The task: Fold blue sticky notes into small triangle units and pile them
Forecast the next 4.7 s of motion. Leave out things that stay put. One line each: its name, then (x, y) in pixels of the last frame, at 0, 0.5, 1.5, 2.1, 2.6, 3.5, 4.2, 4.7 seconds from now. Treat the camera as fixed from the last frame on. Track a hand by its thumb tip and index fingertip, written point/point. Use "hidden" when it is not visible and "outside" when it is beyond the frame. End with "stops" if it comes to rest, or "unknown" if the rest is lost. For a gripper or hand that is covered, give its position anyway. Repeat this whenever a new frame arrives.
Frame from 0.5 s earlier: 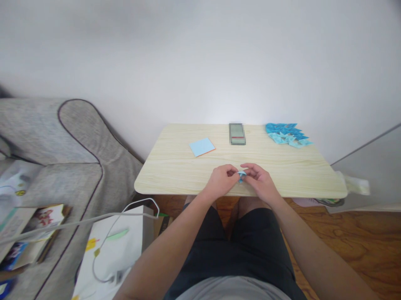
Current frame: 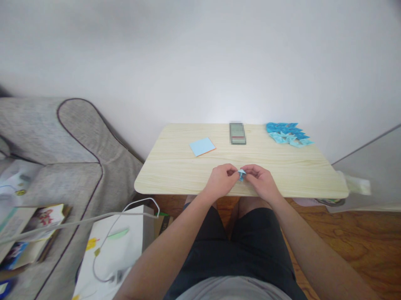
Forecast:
left hand: (238, 173)/(239, 175) (236, 174)/(238, 174) (235, 172)/(236, 174) (235, 173)/(235, 176) (240, 173)/(238, 161) (239, 176)/(242, 175) (238, 176)/(240, 174) (239, 174)/(241, 172)

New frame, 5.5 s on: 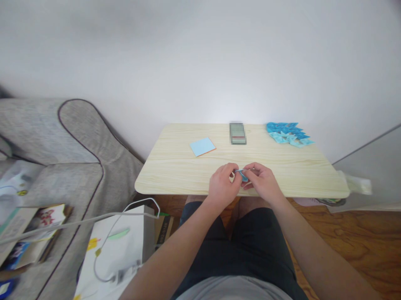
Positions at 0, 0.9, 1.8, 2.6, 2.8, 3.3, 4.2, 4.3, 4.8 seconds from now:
left hand: (237, 173)/(239, 172) (236, 169)/(241, 165) (238, 176)/(241, 173) (240, 175)/(238, 176) (240, 175)/(238, 177) (239, 175)/(236, 181) (236, 170)/(237, 170) stops
right hand: (242, 171)/(244, 171) (240, 172)/(239, 167) (245, 175)/(242, 172) (244, 176)/(240, 174) (244, 176)/(240, 174) (244, 176)/(240, 179) (242, 173)/(242, 178) (243, 173)/(240, 171) (243, 168)/(241, 170)

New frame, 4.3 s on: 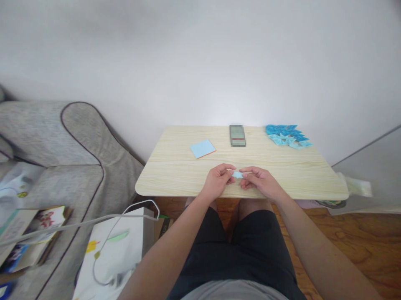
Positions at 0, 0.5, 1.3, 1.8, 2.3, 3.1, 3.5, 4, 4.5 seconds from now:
left hand: (236, 171)/(237, 170) (234, 173)/(235, 170) (234, 176)/(236, 177) (234, 179)/(238, 180) (234, 180)/(238, 180) (236, 181)/(239, 182) stops
right hand: (243, 174)/(240, 173) (243, 170)/(241, 172) (246, 175)/(245, 171) (242, 178)/(241, 179) (241, 179)/(241, 179) (243, 178)/(246, 180) stops

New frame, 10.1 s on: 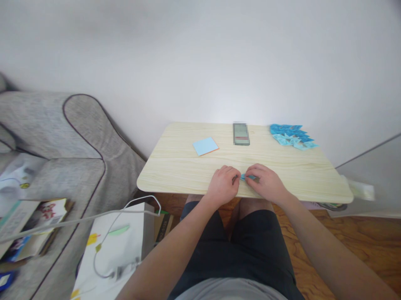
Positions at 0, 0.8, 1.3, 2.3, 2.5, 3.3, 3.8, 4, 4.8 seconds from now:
light blue folded paper unit: (245, 178) (245, 177) (244, 177) (316, 148) stops
left hand: (237, 178)/(241, 179) (238, 179)/(241, 179) (238, 179)/(241, 179) (238, 178)/(242, 175) (238, 178)/(242, 176) (219, 160)/(221, 157) (204, 153)/(202, 148) (202, 151)/(204, 150) (200, 152)/(201, 152)
right hand: (248, 178)/(245, 178) (246, 177)/(245, 178) (248, 176)/(246, 176) (318, 148)/(318, 148) (322, 151)/(321, 150) (297, 153)/(295, 152) (238, 159)/(236, 156) (238, 159)/(236, 157) (228, 156)/(226, 150)

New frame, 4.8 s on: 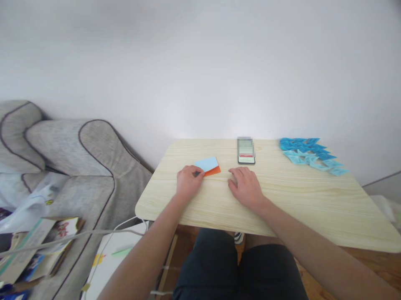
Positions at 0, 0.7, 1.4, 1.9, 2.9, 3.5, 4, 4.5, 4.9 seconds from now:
light blue sticky note sheet: (206, 165) (206, 164) (205, 164) (230, 182) (245, 187) (246, 184) (241, 197) stops
left hand: (202, 173)/(202, 173) (202, 173)/(204, 173) (202, 171)/(202, 172) (230, 195)/(234, 193) (238, 191)/(239, 190) (234, 183)/(235, 183) (232, 211)/(240, 206) (228, 209)/(235, 198) (228, 207)/(234, 199)
right hand: (231, 179)/(229, 172) (216, 168)/(215, 166) (217, 168)/(216, 166) (240, 189)/(236, 188) (255, 190)/(253, 188) (252, 184)/(252, 181) (256, 211)/(250, 207) (244, 193)/(243, 194) (242, 193)/(242, 194)

